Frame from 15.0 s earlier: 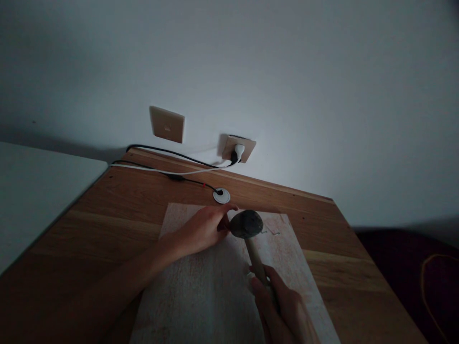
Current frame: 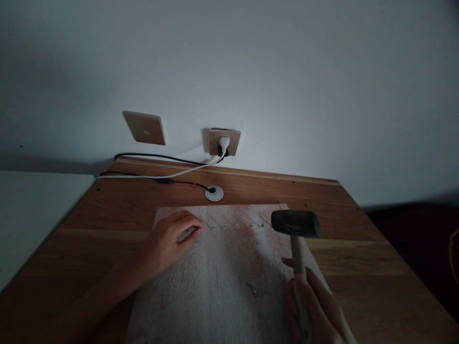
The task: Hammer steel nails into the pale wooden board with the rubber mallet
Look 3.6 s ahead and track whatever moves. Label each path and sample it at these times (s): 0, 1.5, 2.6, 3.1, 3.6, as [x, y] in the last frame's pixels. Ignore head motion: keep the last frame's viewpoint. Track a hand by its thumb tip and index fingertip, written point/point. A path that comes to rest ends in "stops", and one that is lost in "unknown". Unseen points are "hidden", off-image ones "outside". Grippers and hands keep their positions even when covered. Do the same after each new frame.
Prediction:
rubber mallet with wooden handle: [297, 245] [217, 242] [217, 243] [220, 242] [222, 241]
left hand: [195, 228]/[201, 232] [191, 232]/[208, 213] [191, 232]/[207, 212] [195, 231]/[206, 220] [192, 231]/[207, 212]
right hand: [298, 279]/[286, 266] [217, 279]/[219, 265] [215, 280]/[218, 269] unknown

